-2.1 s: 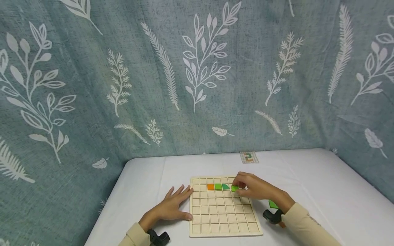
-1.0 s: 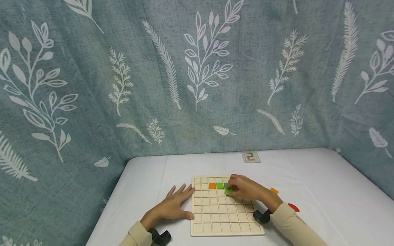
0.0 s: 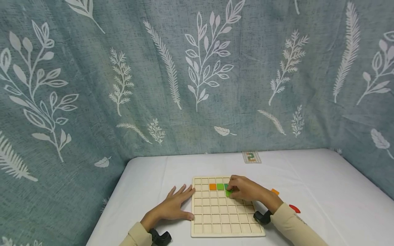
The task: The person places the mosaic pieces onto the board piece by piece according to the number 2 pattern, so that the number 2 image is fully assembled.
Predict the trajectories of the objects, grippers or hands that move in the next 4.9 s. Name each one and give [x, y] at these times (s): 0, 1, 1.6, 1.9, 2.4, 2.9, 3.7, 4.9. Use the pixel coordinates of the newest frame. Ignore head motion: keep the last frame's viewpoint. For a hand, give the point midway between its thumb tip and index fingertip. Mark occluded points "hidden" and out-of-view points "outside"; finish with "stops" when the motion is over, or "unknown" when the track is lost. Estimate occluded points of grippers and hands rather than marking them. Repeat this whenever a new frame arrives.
dark green quarter-circle tile: hidden hidden [271, 197] [271, 197] [271, 197] [271, 196] [272, 195] [247, 192]
right hand: [231, 192] [253, 191] [283, 201] [286, 203] [273, 199] [269, 195] [270, 194] [246, 193]

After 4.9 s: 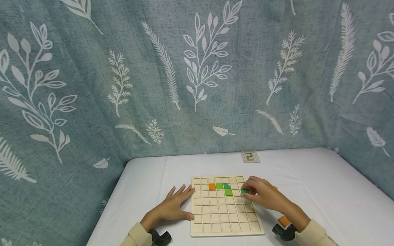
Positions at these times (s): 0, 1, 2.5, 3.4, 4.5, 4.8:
dark green quarter-circle tile: [246, 191] [230, 196] stops
right hand: [245, 192] [229, 197] [236, 194] [285, 203] [284, 207] [281, 204]

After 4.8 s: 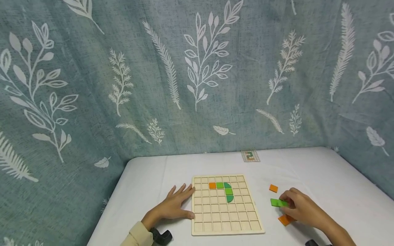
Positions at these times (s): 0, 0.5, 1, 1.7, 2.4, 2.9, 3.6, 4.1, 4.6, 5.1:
light green square tile: [283, 204] [264, 198] [245, 193] [224, 194] [222, 199] stops
right hand: [281, 203] [264, 198] [246, 192] [226, 192] [223, 197] [224, 198] [224, 198] [223, 195] [246, 190] [291, 195]

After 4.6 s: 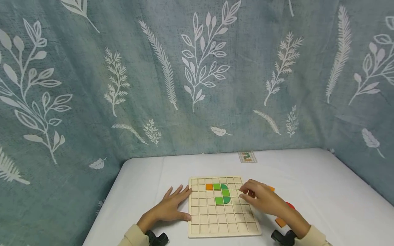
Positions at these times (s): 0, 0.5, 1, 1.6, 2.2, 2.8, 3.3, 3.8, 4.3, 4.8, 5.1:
red quarter-circle tile: [291, 206] [291, 206] [289, 205] [290, 204] [271, 199] [239, 196] [220, 195] [210, 198] [211, 201] stops
right hand: [243, 191] [287, 196] [287, 204] [288, 202] [270, 199] [242, 195] [223, 194] [214, 196] stops

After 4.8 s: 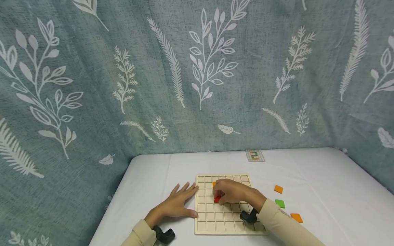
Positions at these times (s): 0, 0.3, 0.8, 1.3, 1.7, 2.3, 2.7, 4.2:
right hand: [220, 198] [221, 197] [221, 196] [231, 196] [262, 195] [287, 200] [281, 201] [279, 200]

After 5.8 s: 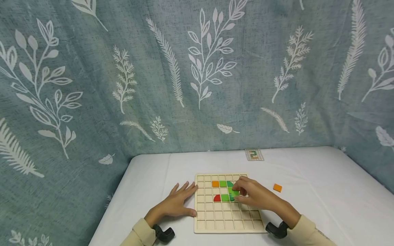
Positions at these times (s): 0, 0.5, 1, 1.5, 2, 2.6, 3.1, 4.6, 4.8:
light green square tile: [235, 193] [222, 196] [218, 202] [217, 205] stops
right hand: [237, 193] [224, 195] [219, 201] [220, 204] [220, 205] [220, 206] [221, 206] [279, 184] [278, 187]

